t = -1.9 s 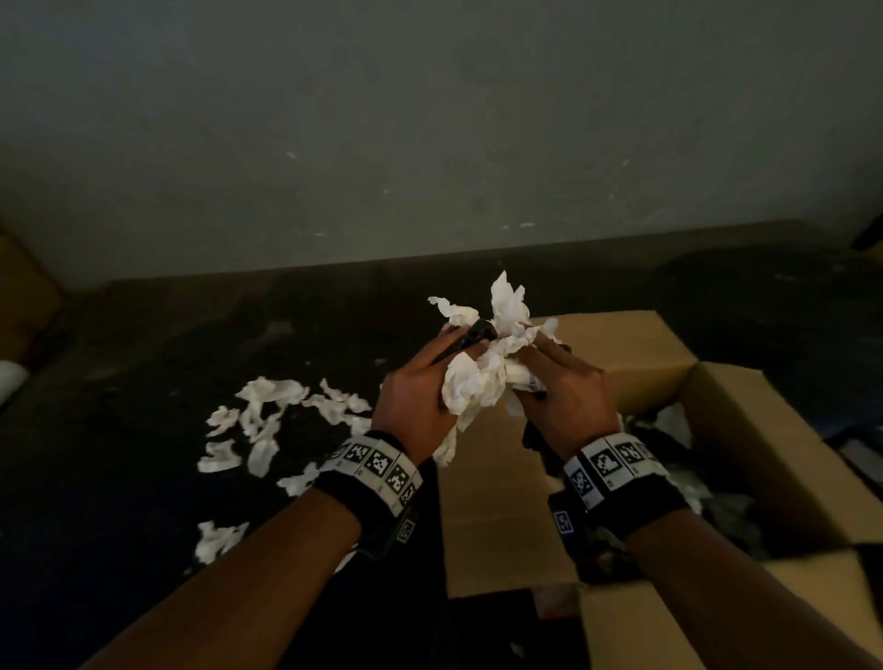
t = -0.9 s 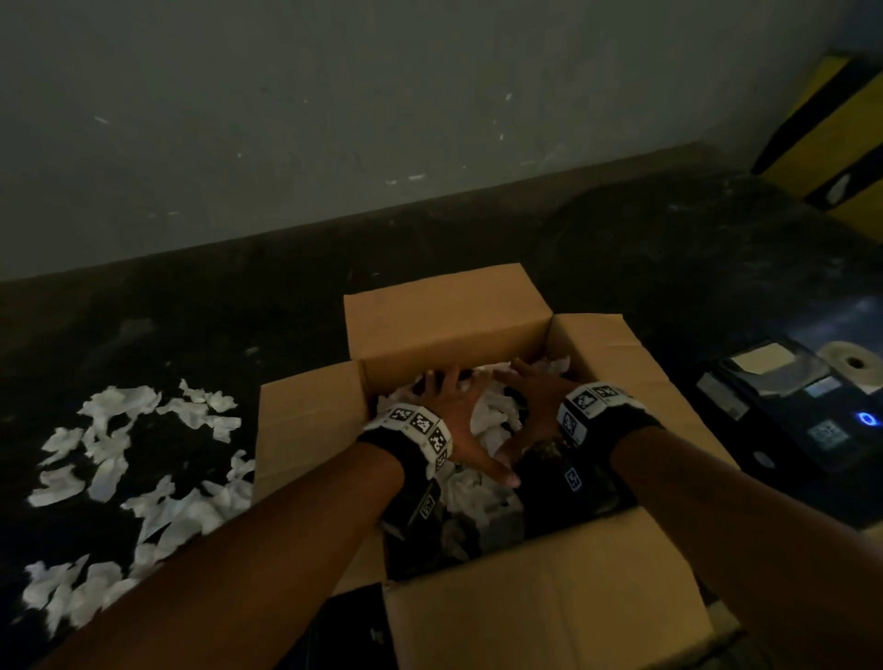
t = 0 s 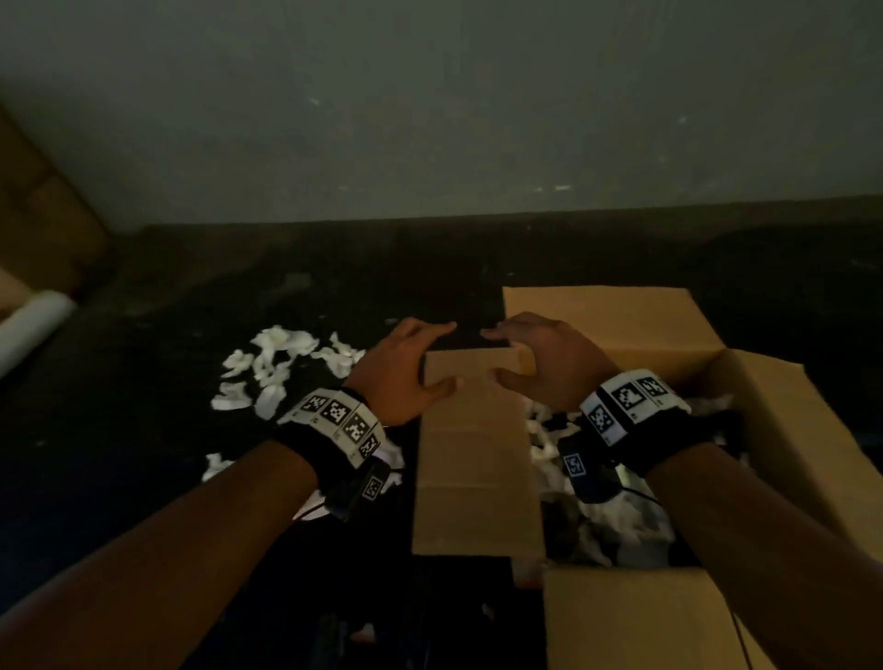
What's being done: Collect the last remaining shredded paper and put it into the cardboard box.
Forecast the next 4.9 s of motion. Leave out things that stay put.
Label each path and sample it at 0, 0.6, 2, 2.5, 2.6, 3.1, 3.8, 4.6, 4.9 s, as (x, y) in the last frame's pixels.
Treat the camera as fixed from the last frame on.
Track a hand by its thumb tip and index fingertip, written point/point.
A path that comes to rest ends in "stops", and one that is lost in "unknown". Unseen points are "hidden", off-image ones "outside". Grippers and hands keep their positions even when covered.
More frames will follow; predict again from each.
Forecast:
pile of white shredded paper: (287, 394) (287, 394) (294, 454) (283, 464) (283, 464) (293, 466) (289, 468) (277, 472) (290, 469)
left hand: (464, 382)/(457, 323) (226, 438)/(225, 402) (285, 442)/(285, 407) (272, 368)/(259, 344) (274, 370)/(262, 347) (267, 459)/(267, 410) (254, 470)/(250, 423) (157, 565)/(184, 506) (251, 465)/(275, 426)
right hand: (497, 378)/(488, 337) (279, 425)/(290, 393) (294, 445)/(299, 409) (343, 396)/(367, 366) (345, 400)/(370, 371) (296, 454)/(312, 410) (293, 469)/(317, 422) (300, 492)/(314, 445) (312, 479)/(326, 434)

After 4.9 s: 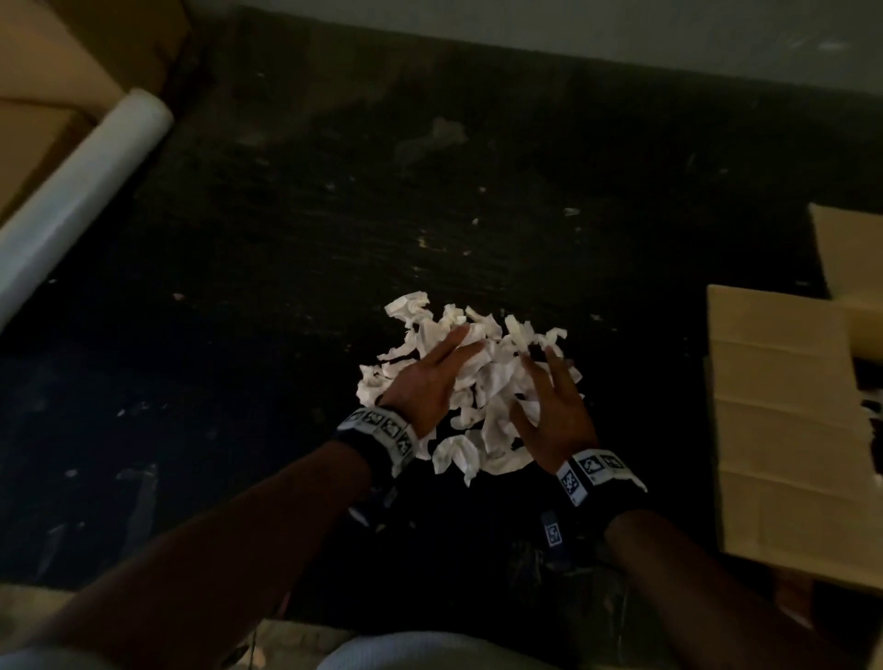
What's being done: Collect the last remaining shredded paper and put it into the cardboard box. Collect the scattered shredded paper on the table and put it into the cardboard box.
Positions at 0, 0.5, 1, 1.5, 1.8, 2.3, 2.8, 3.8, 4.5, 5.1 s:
pile of white shredded paper: (472, 384) (468, 385) (471, 375) (469, 370) (469, 371) (470, 368) (485, 331) outside outside outside
left hand: (445, 378)/(478, 339) (411, 446)/(433, 334) (444, 438)/(464, 325) (458, 394)/(464, 337) (447, 398)/(460, 341) (446, 401)/(463, 343) (463, 374)/(484, 307) outside outside outside
right hand: (511, 405)/(526, 355) (503, 478)/(530, 363) (492, 449)/(502, 335) (469, 408)/(474, 338) (482, 382)/(477, 341) (489, 378)/(477, 339) (511, 356)/(507, 299) outside outside outside

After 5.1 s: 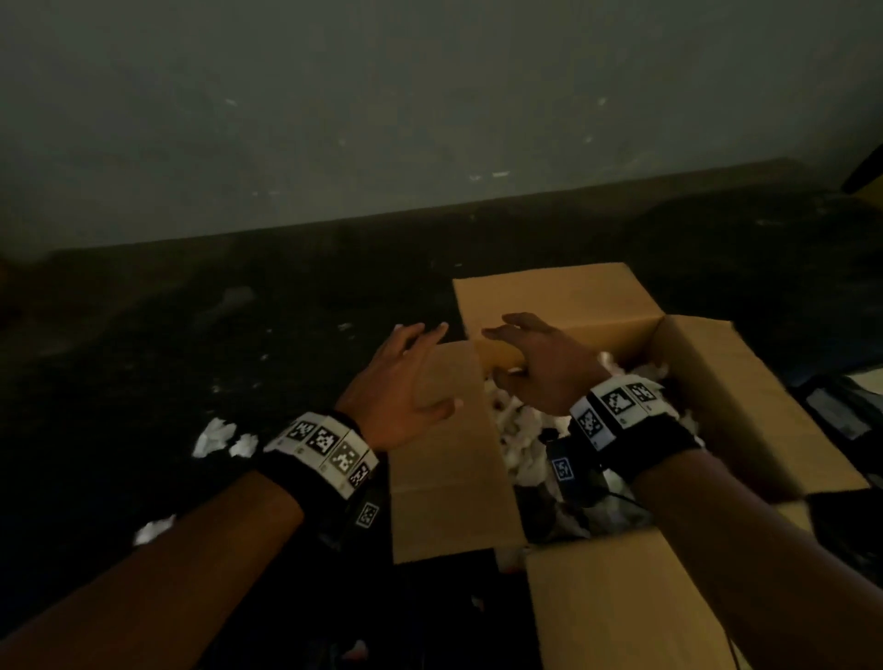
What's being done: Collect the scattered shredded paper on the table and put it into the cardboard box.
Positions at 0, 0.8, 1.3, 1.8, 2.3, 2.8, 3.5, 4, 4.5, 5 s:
small wad of white paper scraps: (217, 439) (217, 439) (217, 439) (218, 441) (234, 439) (254, 440) (221, 443) (292, 399) (526, 356) hidden
small wad of white paper scraps: (342, 434) (342, 434) (336, 432) (248, 500) (246, 509) (251, 502) (241, 464) (321, 384) (592, 364) hidden
left hand: (466, 400)/(447, 321) (204, 588)/(174, 508) (197, 531)/(210, 481) (184, 474)/(200, 436) (250, 464)/(245, 410) (228, 461)/(257, 425) (189, 478)/(217, 431) (243, 439)/(273, 391) (503, 378)/(535, 343) (614, 473)/(594, 368)
right hand: (496, 373)/(489, 331) (305, 536)/(297, 455) (332, 470)/(315, 437) (263, 519)/(236, 487) (232, 554)/(234, 499) (266, 531)/(238, 519) (246, 494)/(227, 467) (321, 411)/(290, 376) (579, 371)/(570, 357) (627, 460)/(595, 364)

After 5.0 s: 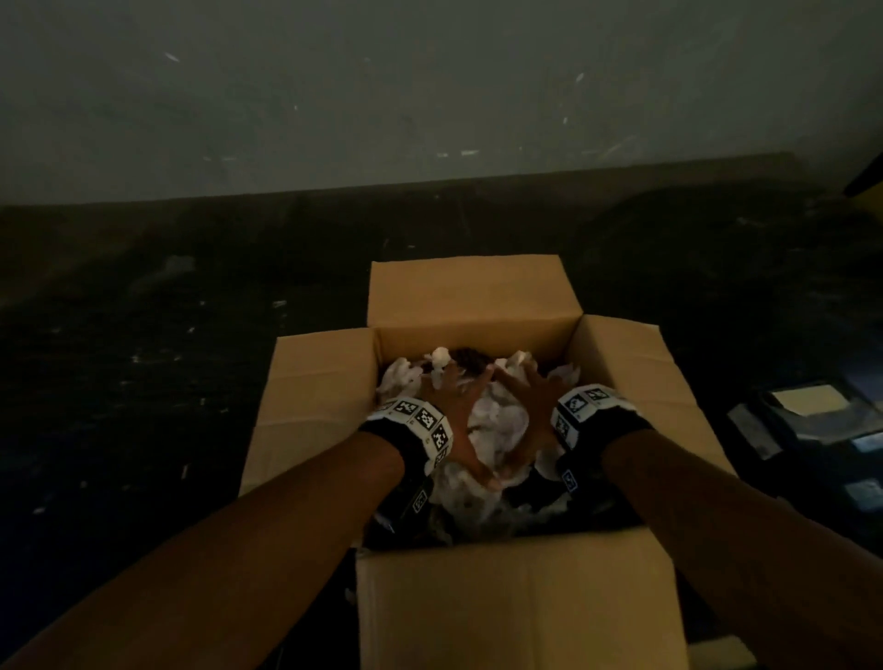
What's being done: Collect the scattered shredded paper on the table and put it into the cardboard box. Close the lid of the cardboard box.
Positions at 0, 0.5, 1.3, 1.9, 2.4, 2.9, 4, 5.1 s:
brown cardboard box: (490, 449) (490, 449) (490, 449) (500, 452) (496, 453) (493, 432) (501, 425) (493, 433)
left hand: (485, 479)/(488, 367) (496, 482)/(488, 380) (340, 450)/(300, 385) (430, 483)/(446, 441) (373, 625)/(394, 512) (389, 516)/(331, 427) (436, 508)/(383, 401) (434, 467)/(381, 385)
right hand: (502, 467)/(496, 361) (517, 472)/(507, 371) (656, 429)/(677, 390) (622, 432)/(584, 418) (647, 579)/(608, 469) (602, 484)/(654, 406) (558, 313)/(599, 250) (565, 446)/(590, 376)

